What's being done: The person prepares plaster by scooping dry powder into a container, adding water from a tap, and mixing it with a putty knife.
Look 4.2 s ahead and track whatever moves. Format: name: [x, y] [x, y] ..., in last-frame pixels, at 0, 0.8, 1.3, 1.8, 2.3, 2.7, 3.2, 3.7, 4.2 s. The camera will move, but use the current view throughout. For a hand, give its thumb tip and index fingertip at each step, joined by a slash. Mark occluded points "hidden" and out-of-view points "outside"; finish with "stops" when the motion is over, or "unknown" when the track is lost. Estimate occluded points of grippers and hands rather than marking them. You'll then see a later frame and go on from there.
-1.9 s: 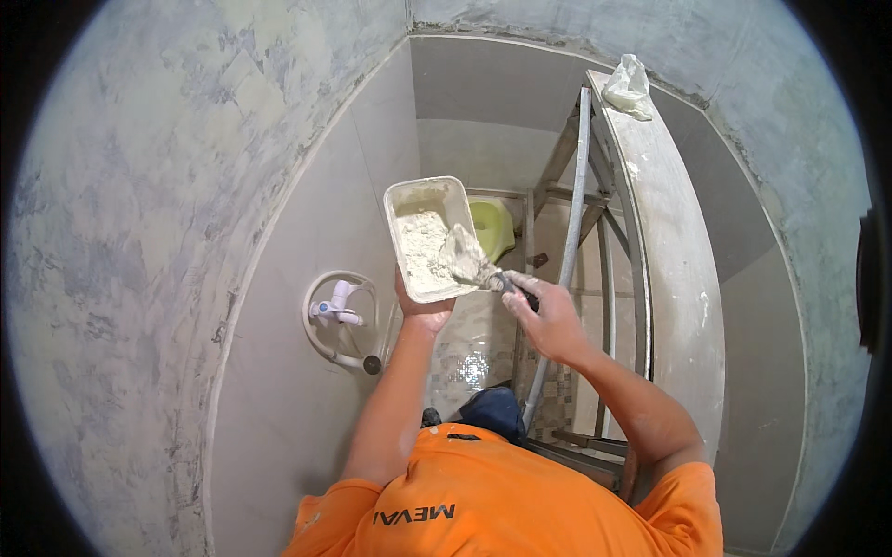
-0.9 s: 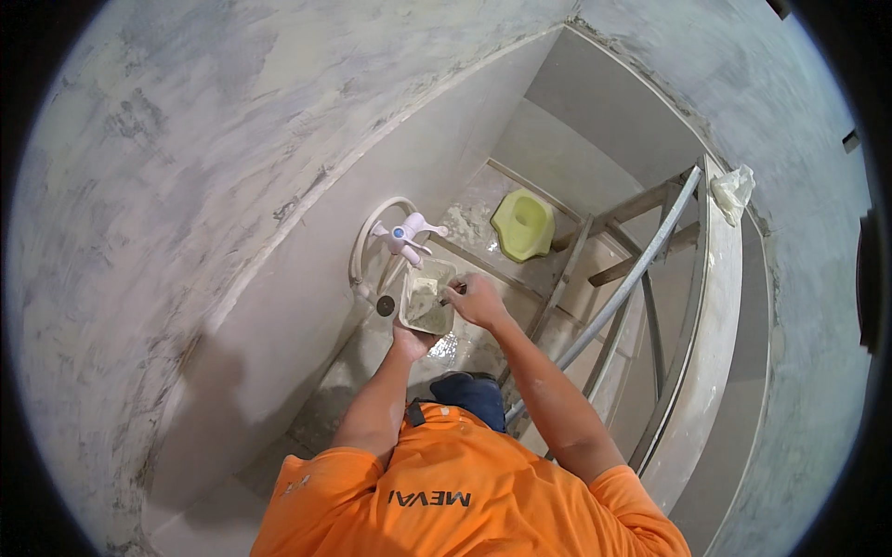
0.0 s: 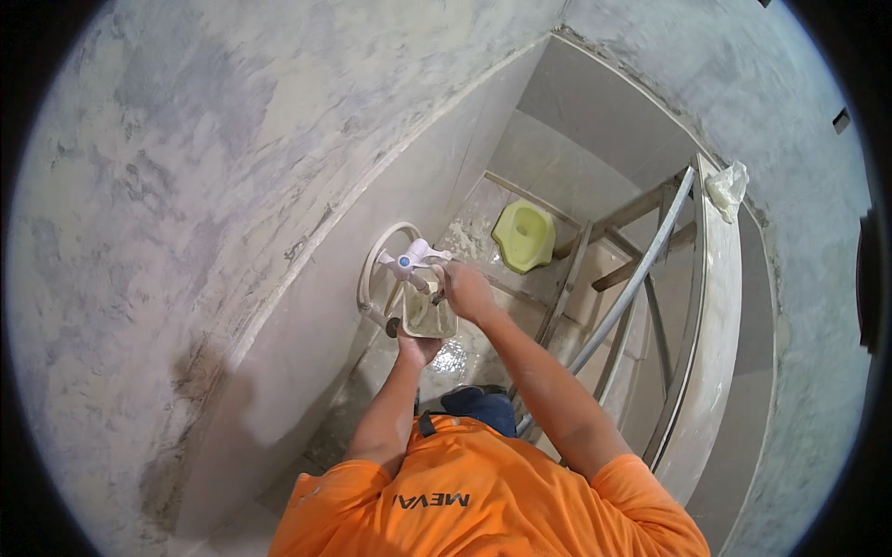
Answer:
white rectangular plastic tub: [426, 305] [429, 310] [447, 305] [464, 312] [483, 284] [488, 273] [485, 272] stops
putty knife with dark handle: [438, 297] [447, 306] [475, 333] [514, 326] [500, 330] [519, 320] [498, 338] stops
left hand: [410, 309]/[427, 299] [410, 310]/[431, 301] [428, 312]/[451, 304] [441, 317]/[461, 309] [456, 287]/[479, 281] [451, 270]/[478, 262] [449, 267]/[475, 262] stops
right hand: [438, 271]/[439, 270] [444, 296]/[450, 297] [484, 347]/[487, 336] [523, 347]/[528, 335] [515, 353]/[518, 332] [520, 351]/[528, 334] [506, 346]/[500, 357] [507, 341]/[502, 349] [505, 340]/[500, 348]

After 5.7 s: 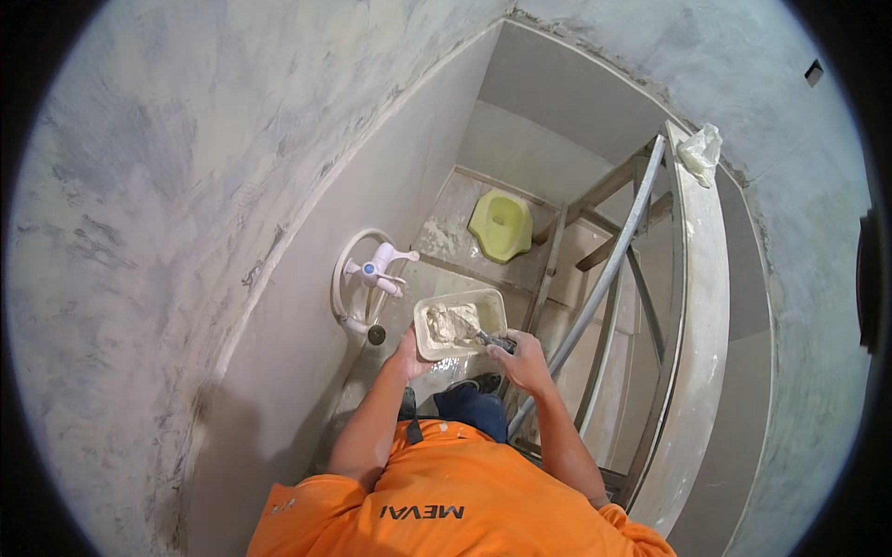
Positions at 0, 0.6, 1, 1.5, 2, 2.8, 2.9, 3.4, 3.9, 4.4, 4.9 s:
white rectangular plastic tub: [460, 323] [428, 328] [421, 324] [409, 323] [399, 323] [449, 328] [451, 327] [465, 307] [471, 310] [466, 307] [464, 293]
putty knife with dark handle: [481, 336] [444, 346] [436, 337] [427, 341] [431, 354] [478, 335] [485, 337] [500, 319] [484, 330] [476, 316] [497, 291]
left hand: [424, 312]/[449, 314] [385, 320]/[419, 307] [388, 319]/[423, 310] [383, 315]/[411, 308] [381, 316]/[415, 308] [414, 309]/[452, 313] [416, 307]/[453, 312] [424, 287]/[461, 290] [430, 281]/[465, 287] [427, 280]/[463, 285] [429, 274]/[465, 271]
right hand: [492, 348]/[495, 342] [449, 352]/[445, 359] [450, 345]/[460, 342] [408, 276]/[419, 276] [410, 299]/[417, 292] [480, 357]/[488, 353] [485, 360]/[493, 349] [507, 355]/[514, 330] [496, 351]/[496, 336] [487, 355]/[489, 331] [519, 321]/[521, 319]

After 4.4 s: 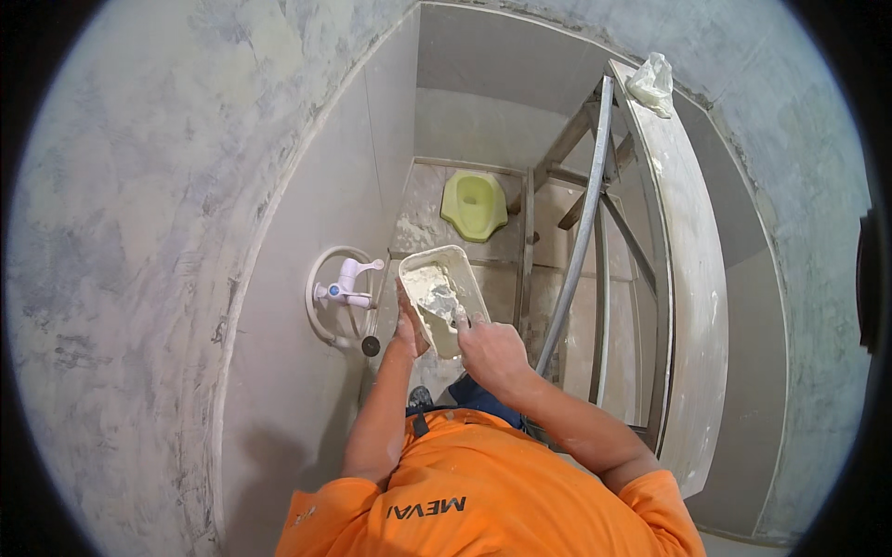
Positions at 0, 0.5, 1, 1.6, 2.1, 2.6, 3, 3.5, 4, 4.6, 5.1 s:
white rectangular plastic tub: [443, 299] [435, 287] [422, 275] [444, 288] [440, 302] [441, 312] [439, 271] [430, 267] [435, 283] [437, 282] [417, 281]
putty knife with dark handle: [450, 309] [461, 281] [448, 306] [456, 308] [461, 315] [460, 322] [472, 299] [468, 311] [456, 319] [459, 321] [454, 327]
left hand: [397, 283]/[436, 278] [395, 278]/[431, 265] [384, 277]/[414, 260] [405, 281]/[439, 274] [411, 289]/[443, 279] [408, 297]/[439, 288] [435, 296]/[444, 281] [389, 292]/[412, 268] [385, 283]/[419, 270] [389, 281]/[424, 267] [373, 287]/[401, 267]
right hand: [471, 345]/[467, 320] [489, 306]/[493, 302] [472, 329]/[472, 317] [489, 321]/[488, 313] [486, 328]/[486, 314] [484, 339]/[485, 328] [483, 319]/[489, 304] [482, 327]/[485, 308] [476, 339]/[485, 331] [482, 339]/[491, 329] [467, 341]/[478, 342]

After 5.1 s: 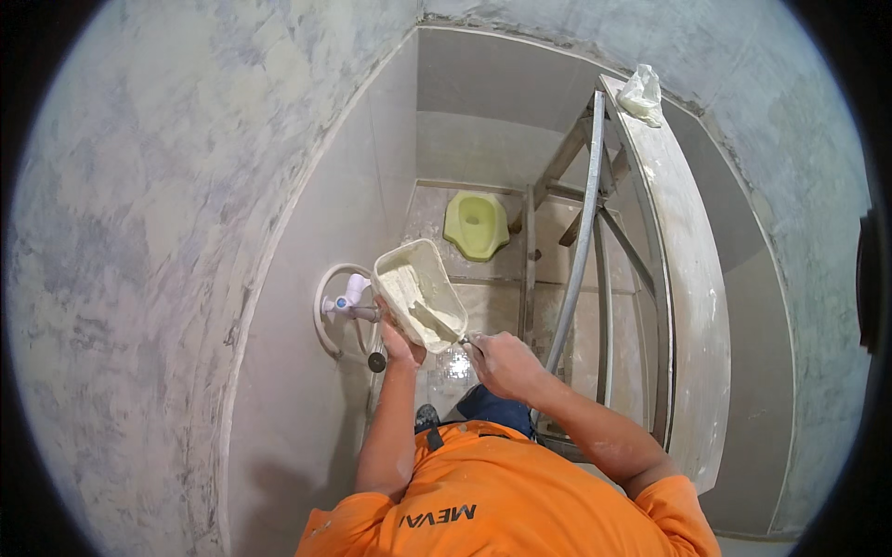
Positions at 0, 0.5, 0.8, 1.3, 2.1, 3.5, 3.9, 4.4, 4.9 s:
white rectangular plastic tub: [420, 295] [427, 290] [442, 301] [429, 287] [418, 236] [386, 244] [432, 272] [431, 284] [424, 282]
putty knife with dark handle: [456, 336] [458, 344] [473, 322] [472, 332] [481, 287] [498, 333] [484, 284] [464, 289] [461, 322]
left hand: [377, 301]/[404, 282] [382, 299]/[406, 280] [398, 305]/[426, 291] [387, 299]/[422, 278] [377, 256]/[404, 236] [355, 266]/[379, 238] [378, 271]/[411, 255] [386, 279]/[417, 265] [375, 279]/[406, 262]
right hand: [469, 349]/[480, 350] [464, 341]/[454, 354] [478, 310]/[469, 329] [490, 356]/[494, 335] [492, 325]/[498, 295] [515, 348]/[513, 367] [512, 322]/[504, 283] [496, 327]/[485, 301] [490, 348]/[484, 323]

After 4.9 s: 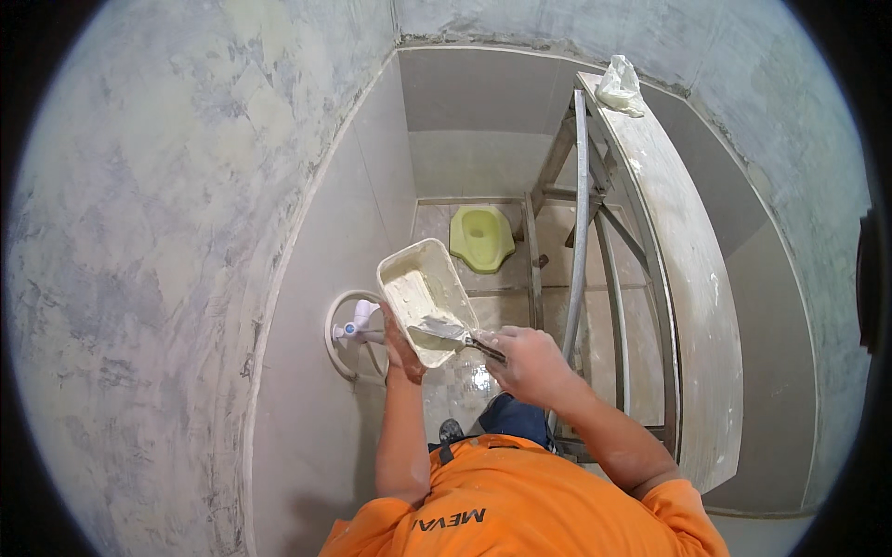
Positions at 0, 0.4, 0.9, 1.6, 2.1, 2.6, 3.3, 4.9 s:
putty knife with dark handle: [461, 336] [479, 324] [462, 354] [471, 305] [459, 293] [453, 292] [469, 361] [480, 327]
left hand: [379, 303]/[408, 283] [377, 302]/[408, 284] [388, 296]/[416, 288] [394, 304]/[425, 287] [398, 306]/[432, 289] [383, 310]/[419, 294] stops
right hand: [492, 358]/[483, 334] [496, 346]/[498, 330] [477, 351]/[470, 368] [492, 333]/[496, 309] [488, 320]/[477, 297] [479, 315]/[478, 300] [483, 358]/[477, 373] [500, 343]/[499, 330]

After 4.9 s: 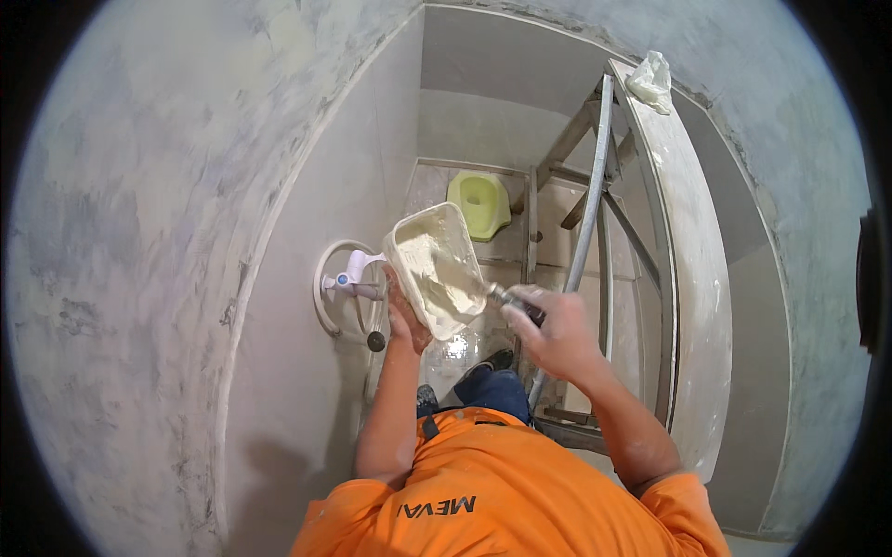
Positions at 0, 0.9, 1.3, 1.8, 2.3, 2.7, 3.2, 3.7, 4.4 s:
putty knife with dark handle: [492, 292] [494, 296] [505, 270] [478, 306] [490, 284] [483, 254] [451, 299] [458, 257] [481, 292]
left hand: [383, 266]/[418, 251] [386, 265]/[419, 250] [389, 265]/[421, 249] [391, 266]/[419, 248] [384, 266]/[410, 243] [384, 265]/[410, 244] [373, 260]/[403, 240] [389, 261]/[415, 243] [380, 275]/[408, 255]
right hand: [512, 312]/[510, 298] [510, 312]/[510, 305] [515, 299]/[524, 291] [495, 326]/[497, 320] [500, 304]/[502, 297] [493, 287]/[498, 280] [481, 325]/[470, 301] [487, 298]/[472, 268] [500, 315]/[501, 291]

